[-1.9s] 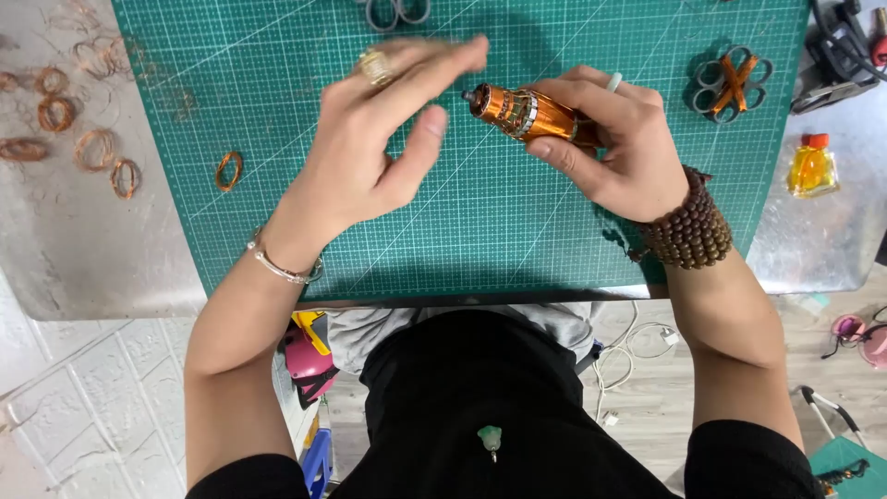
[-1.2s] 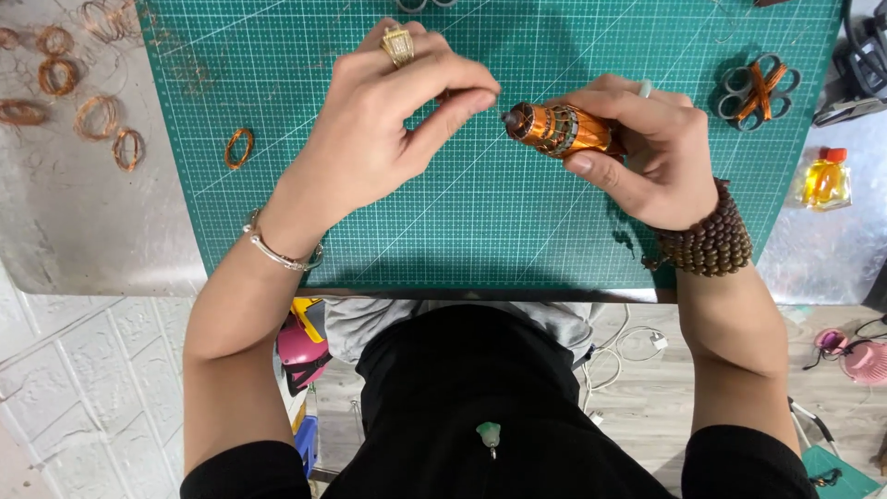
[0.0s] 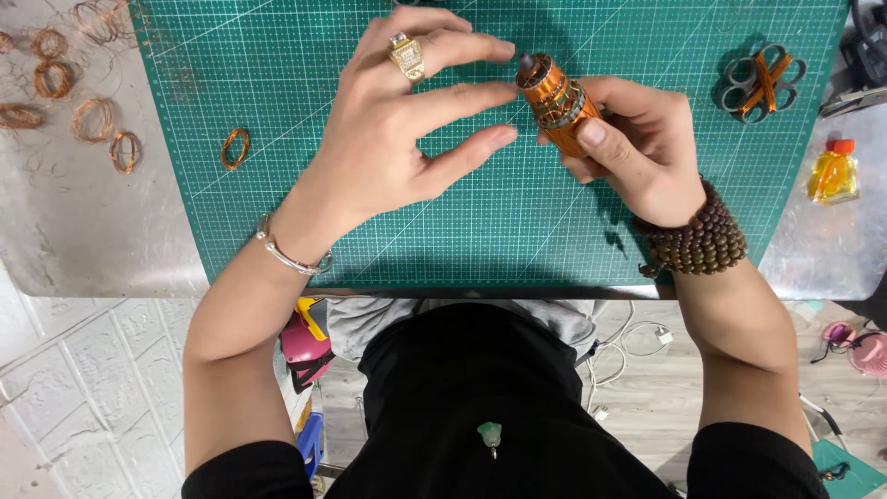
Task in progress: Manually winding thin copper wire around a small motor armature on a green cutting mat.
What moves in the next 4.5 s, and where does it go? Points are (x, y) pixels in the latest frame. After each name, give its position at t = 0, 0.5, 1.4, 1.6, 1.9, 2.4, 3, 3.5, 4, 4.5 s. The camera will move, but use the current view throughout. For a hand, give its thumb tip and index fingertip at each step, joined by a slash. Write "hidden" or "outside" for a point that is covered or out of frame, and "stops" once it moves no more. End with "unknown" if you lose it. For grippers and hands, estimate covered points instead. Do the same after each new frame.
copper-wound motor armature: (561, 108) (561, 118) (571, 106) (577, 100) (557, 93) (542, 143) (568, 117) (517, 87) (513, 132) (518, 131)
thin copper wire strand: (521, 122) (531, 120) (529, 100) (532, 106) (525, 100) (503, 109) hidden hidden hidden (605, 94)
left hand: (515, 128)/(511, 95) (526, 124)/(521, 131) (514, 101)/(523, 106) (514, 105)/(524, 109) (519, 101)/(512, 98) (498, 86)/(484, 90) (461, 76)/(466, 75) (529, 112)/(537, 63) (552, 147)/(539, 113) (545, 140)/(539, 138)
right hand: (584, 129)/(542, 118) (590, 119)/(540, 129) (579, 114)/(537, 99) (571, 121)/(556, 96) (551, 123)/(563, 66) (525, 165)/(520, 115) (595, 117)/(556, 94) (537, 138)/(540, 70) (573, 121)/(553, 92) (615, 86)/(620, 68)

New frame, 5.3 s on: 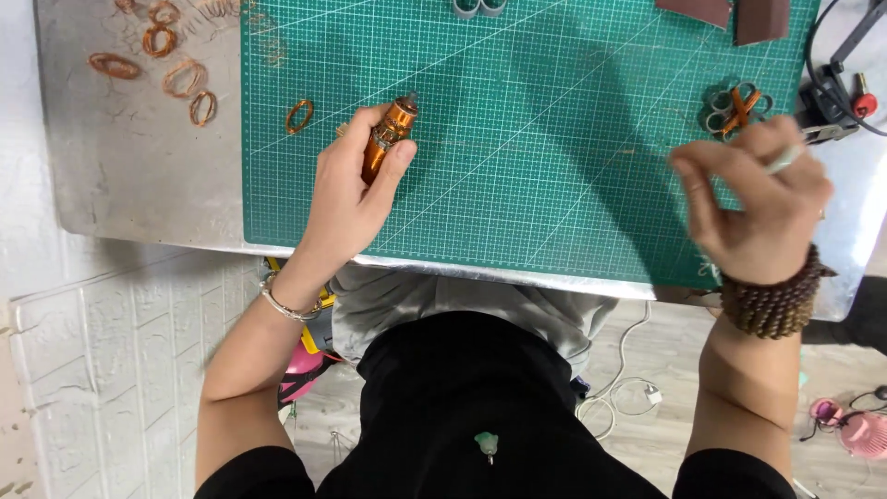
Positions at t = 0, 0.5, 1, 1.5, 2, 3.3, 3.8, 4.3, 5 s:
copper-wound motor armature: (385, 140) (433, 138) (479, 144) (502, 144) (489, 148) (514, 176) (520, 184) (518, 180) (511, 197)
thin copper wire strand: (628, 151) (580, 153) (518, 155) (514, 173) (532, 161) hidden hidden hidden hidden
left hand: (410, 146)/(410, 121) (455, 141)/(446, 109) (489, 147)/(501, 122) (501, 133)/(518, 132) (502, 158)/(518, 107) (528, 196)/(530, 148) (525, 199)/(537, 170) (509, 177)/(513, 169) (496, 178)/(491, 180)
right hand: (677, 151)/(680, 157) (699, 164)/(716, 118) (533, 167)/(520, 151) (536, 173)/(517, 174) (544, 169)/(539, 160) (548, 191)/(547, 145) (549, 195)/(550, 152) (536, 184)/(530, 144) (523, 188)/(515, 157)

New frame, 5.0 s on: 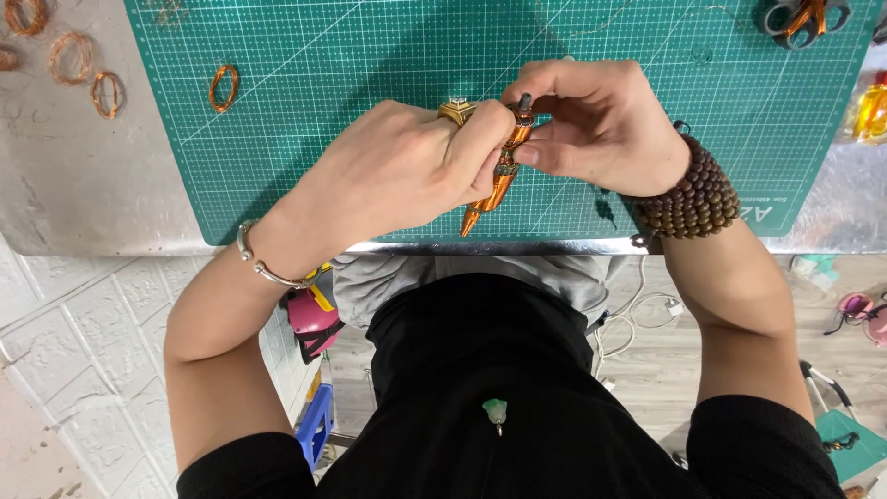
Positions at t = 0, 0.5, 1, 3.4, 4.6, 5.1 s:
copper-wound motor armature: (500, 166) (499, 162) (496, 166) (420, 101) (443, 98) (436, 84)
left hand: (480, 142)/(472, 150) (489, 131)/(479, 131) (473, 76)/(469, 88) (449, 117)/(437, 116) (462, 106)/(437, 57) (416, 42)/(422, 43)
right hand: (515, 153)/(501, 112) (511, 171)/(501, 114) (517, 157)/(507, 103) outside unknown

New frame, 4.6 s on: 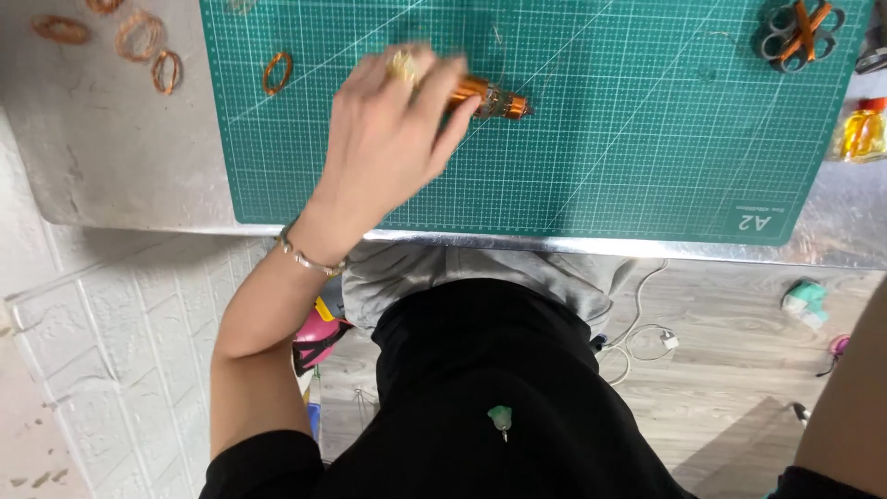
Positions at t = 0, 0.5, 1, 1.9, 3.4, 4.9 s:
copper-wound motor armature: (468, 96) (461, 86) (461, 86) (468, 84) (473, 96) (482, 125)
thin copper wire strand: hidden hidden hidden (308, 57) (428, 319) (571, 59)
left hand: (486, 103)/(467, 58) (448, 46)/(452, 48) (426, 67)/(403, 83) (171, 64)/(179, 76) (201, 343)/(203, 345) (516, 141)/(506, 102)

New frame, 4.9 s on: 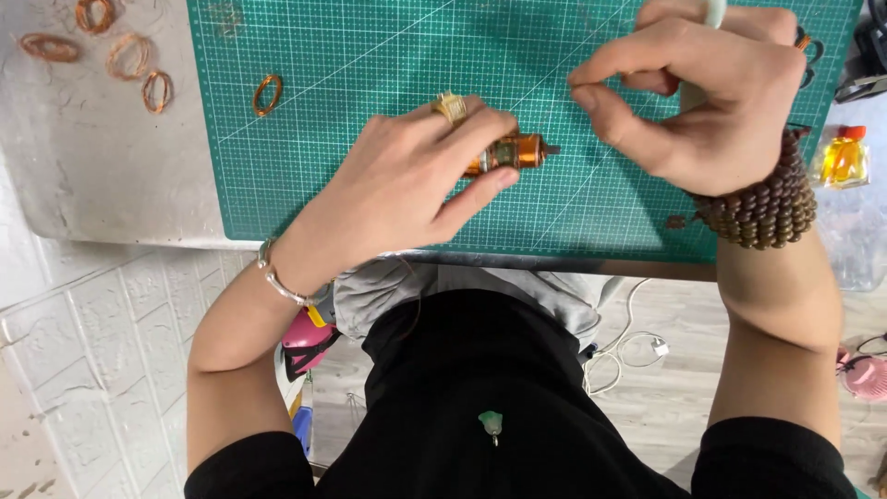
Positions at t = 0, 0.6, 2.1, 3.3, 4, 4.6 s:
copper-wound motor armature: (478, 155) (474, 212) hidden (449, 87) stops
thin copper wire strand: (565, 94) (531, 127) (535, 64) (492, 217) (497, 205) (496, 233)
left hand: (512, 172)/(502, 133) (517, 223)/(484, 184) (479, 37)/(485, 60) (483, 206)/(474, 216) (479, 214)/(486, 216) (446, 198)/(443, 215)
right hand: (576, 72)/(584, 78) (537, 115)/(541, 127) (556, 60)/(558, 66) (502, 225)/(505, 214) (504, 219)/(510, 219) (522, 234)/(519, 235)

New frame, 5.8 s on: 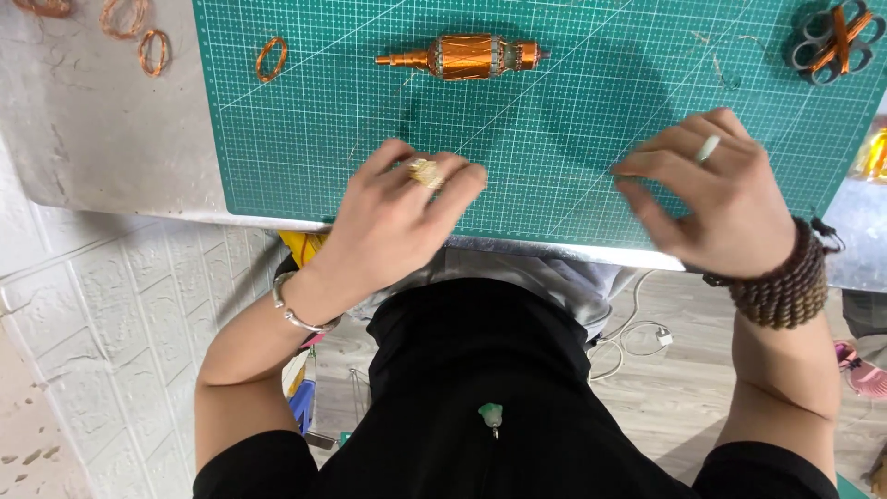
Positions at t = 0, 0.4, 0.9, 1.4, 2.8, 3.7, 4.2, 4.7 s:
copper-wound motor armature: (466, 58) (466, 58) (466, 58) (466, 58) (466, 58) (489, 52) stops
thin copper wire strand: (552, 173) (513, 173) (503, 121) (496, 78) (509, 75) (542, 69) (530, 65) (542, 61)
left hand: (449, 164)/(471, 182) (483, 158)/(492, 173) (486, 129)/(485, 133) (454, 82)/(453, 77) (469, 84)/(460, 27) (479, 75)/(486, 25) stops
right hand: (615, 181)/(618, 176) (526, 185)/(527, 173) (523, 127)/(520, 120) (535, 87)/(536, 86) (543, 77)/(541, 72) (558, 67)/(559, 64) (543, 67)/(541, 58) (548, 60)/(557, 57)

